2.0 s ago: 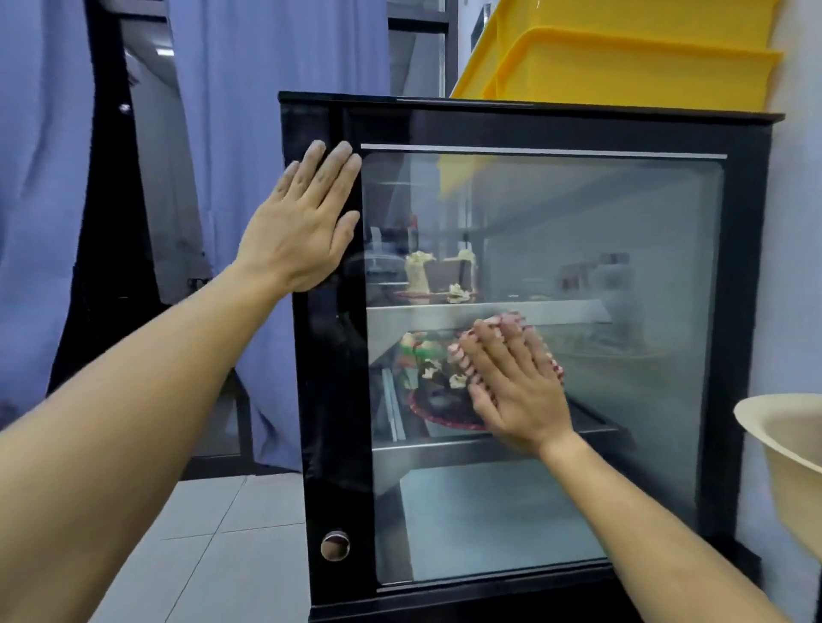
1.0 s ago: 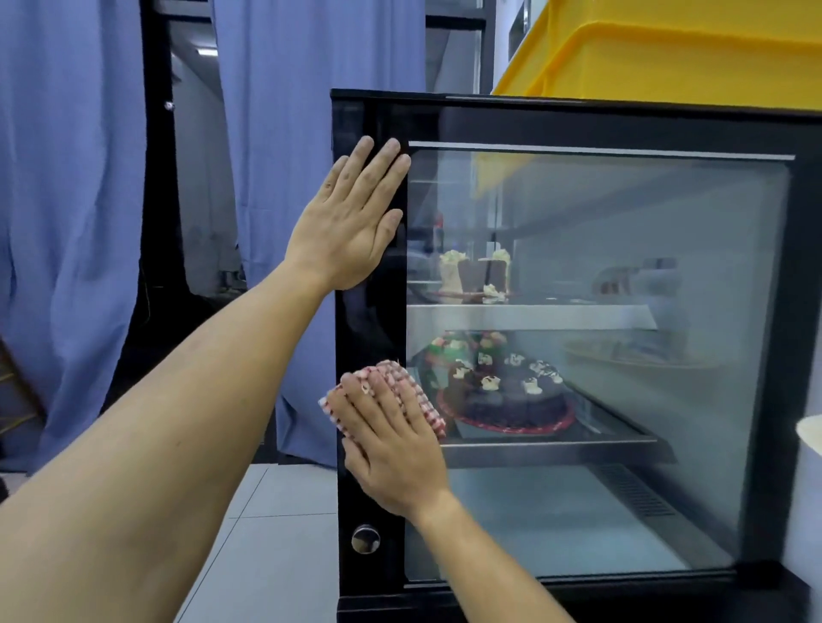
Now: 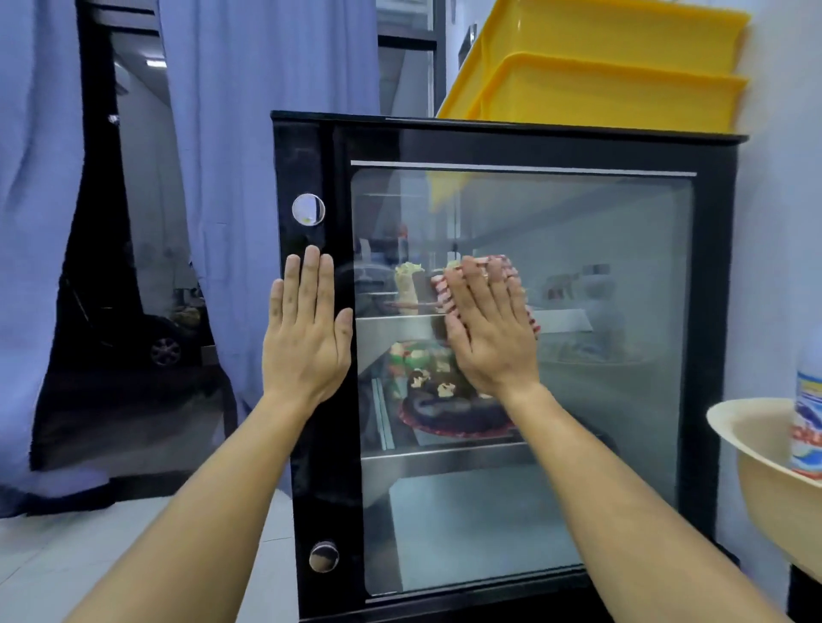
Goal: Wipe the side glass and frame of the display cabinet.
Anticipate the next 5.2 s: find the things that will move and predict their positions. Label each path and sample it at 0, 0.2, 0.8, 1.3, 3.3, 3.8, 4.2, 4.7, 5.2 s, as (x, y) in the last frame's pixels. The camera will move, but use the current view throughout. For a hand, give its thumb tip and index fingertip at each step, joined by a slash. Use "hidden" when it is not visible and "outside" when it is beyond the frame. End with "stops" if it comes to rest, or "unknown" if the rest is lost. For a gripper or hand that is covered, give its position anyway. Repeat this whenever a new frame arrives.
red and white checkered cloth: (485, 301) (586, 383) (572, 373) (635, 376) hidden (620, 430) (449, 429) (370, 411) (321, 392)
left hand: (339, 309)/(316, 260) (338, 308)/(315, 258) (337, 309)/(315, 259) (339, 311)/(316, 260) (349, 317)/(334, 267) (346, 317)/(332, 267) (349, 316)/(336, 266) (349, 238)/(351, 181) (342, 233)/(345, 179)
right hand: (456, 311)/(462, 267) (566, 372)/(606, 356) (545, 359)/(582, 337) (617, 360)/(651, 352) unknown

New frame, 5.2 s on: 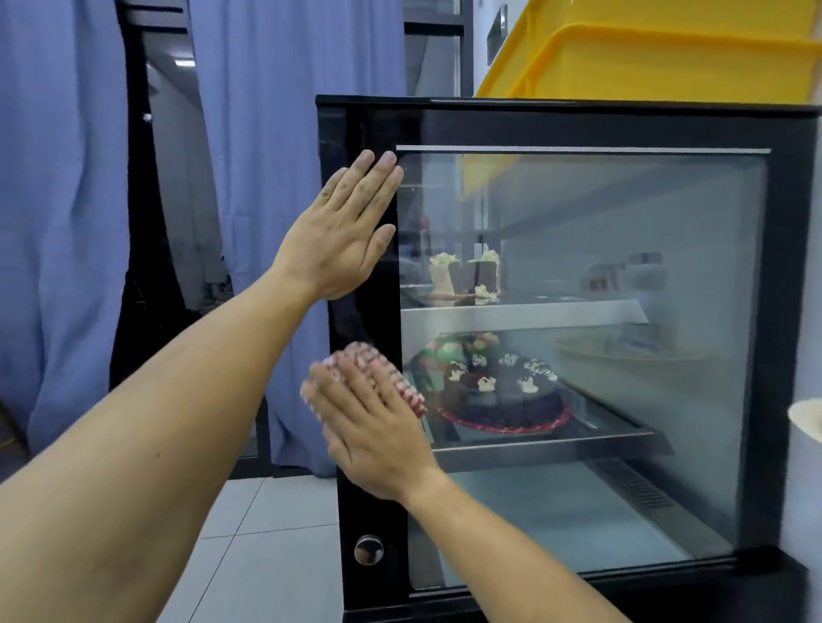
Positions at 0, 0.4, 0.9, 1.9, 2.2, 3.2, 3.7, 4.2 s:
red and white checkered cloth: (365, 385) (409, 335) (522, 322) (530, 340) (682, 432) (767, 334) (712, 308) (570, 334)
left hand: (388, 221)/(390, 166) (390, 223)/(391, 166) (387, 246)/(372, 189) (385, 312)/(363, 261) stops
right hand: (333, 420)/(315, 375) (373, 350)/(378, 297) (487, 337)/(498, 287) (503, 358)/(498, 313) (669, 411)/(705, 407) (759, 320)/(788, 309) (699, 291)/(731, 264) (536, 330)/(562, 286)

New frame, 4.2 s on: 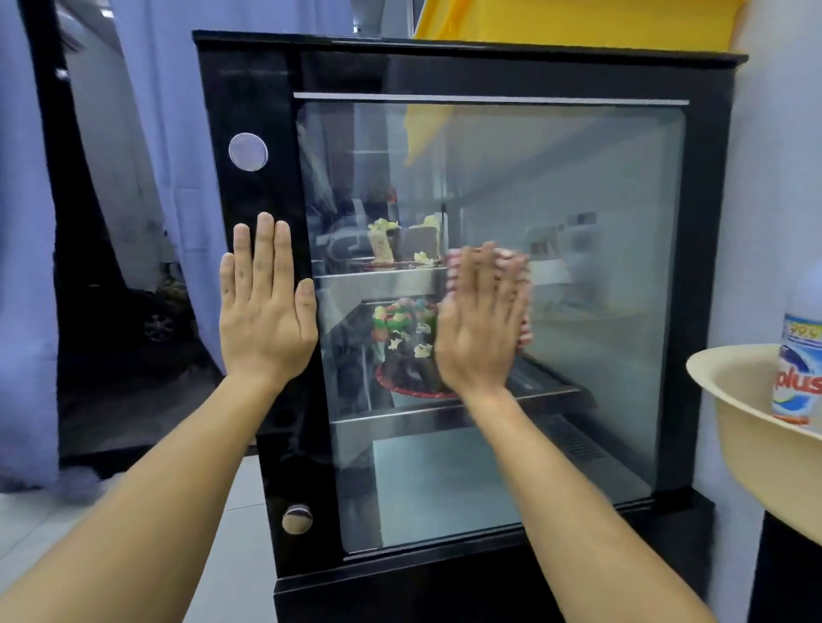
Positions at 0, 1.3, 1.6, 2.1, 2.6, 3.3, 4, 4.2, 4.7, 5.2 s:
red and white checkered cloth: (489, 295) (282, 411) (303, 400) (402, 418) (438, 392) (558, 297) (689, 310) (659, 347) (585, 439) (448, 437)
left hand: (297, 280)/(267, 225) (285, 226)/(293, 164) (285, 227)/(290, 166) (312, 324)/(282, 273) (315, 324)/(284, 273) (315, 326)/(284, 274) (316, 326)/(283, 275) (317, 328)/(283, 277) (318, 328)/(287, 278) (321, 328)/(293, 276)
right hand: (456, 293)/(482, 246) (255, 448)/(235, 398) (283, 437)/(250, 401) (368, 447)/(354, 404) (403, 413)/(400, 366) (531, 299)/(545, 256) (679, 292)/(703, 278) unknown

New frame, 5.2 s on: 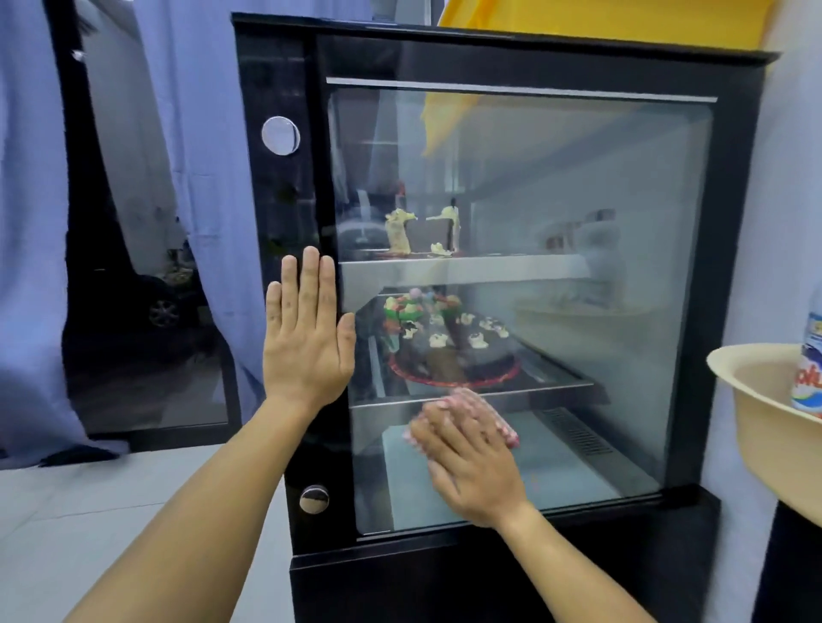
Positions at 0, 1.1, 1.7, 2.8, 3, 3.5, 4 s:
red and white checkered cloth: (462, 424) (319, 424) (529, 361) (617, 287) (601, 411) (676, 393) (689, 317)
left hand: (342, 312)/(318, 260) (344, 244)/(372, 203) (337, 276)/(324, 219) (335, 325)/(311, 276) stops
right hand: (436, 451)/(423, 411) (295, 461)/(270, 420) (500, 361)/(520, 322) (601, 277)/(619, 243) (584, 405)/(617, 382) (664, 377)/(695, 362) (685, 292)/(699, 276)

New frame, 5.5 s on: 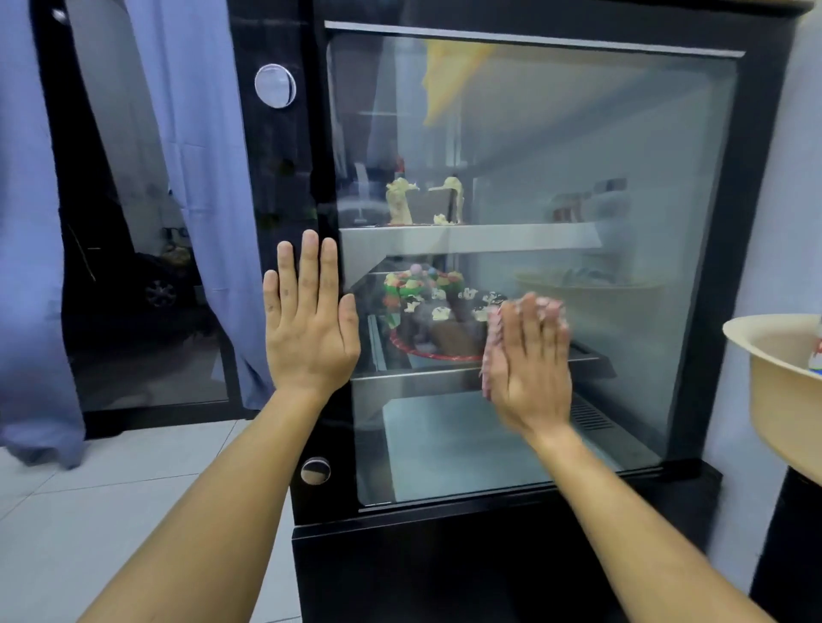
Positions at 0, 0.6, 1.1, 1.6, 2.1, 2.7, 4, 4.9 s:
red and white checkered cloth: (524, 344) (439, 352) (408, 372) (327, 485) (338, 453) (455, 445) (461, 392) (613, 421)
left hand: (337, 294)/(315, 243) (326, 249)/(338, 194) (325, 250)/(334, 193) (326, 253)/(333, 194) (325, 254)/(326, 195) (330, 325)/(306, 274) (331, 341)/(305, 289) (332, 341)/(306, 290)
right hand: (502, 343)/(520, 297) (411, 351)/(437, 307) (384, 389)/(391, 341) (320, 523)/(297, 477) (325, 484)/(311, 443) (422, 459)/(444, 411) (433, 411)/(439, 362) (605, 400)/(633, 399)

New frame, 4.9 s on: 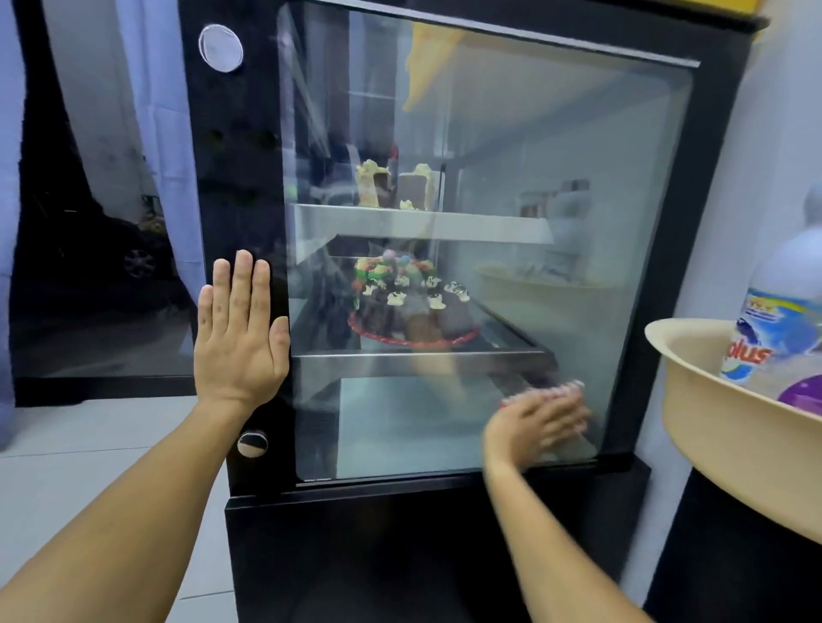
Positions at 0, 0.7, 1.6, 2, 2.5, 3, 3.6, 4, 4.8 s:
red and white checkered cloth: (550, 414) (561, 299) (485, 428) (370, 386) (333, 367) (260, 401) (251, 385) (265, 455) (287, 434)
left hand: (275, 315)/(250, 262) (273, 315)/(247, 261) (274, 317)/(250, 265) (273, 315)/(250, 264) (271, 298)/(265, 241) (282, 257)/(283, 195) stops
right hand: (542, 393)/(572, 395) (539, 299)/(577, 273) (458, 430)/(484, 394) (340, 399)/(352, 352) (311, 390)/(307, 347) (240, 437)/(221, 393) (237, 419)/(221, 374) (260, 486)/(239, 440) (282, 465)/(272, 417)

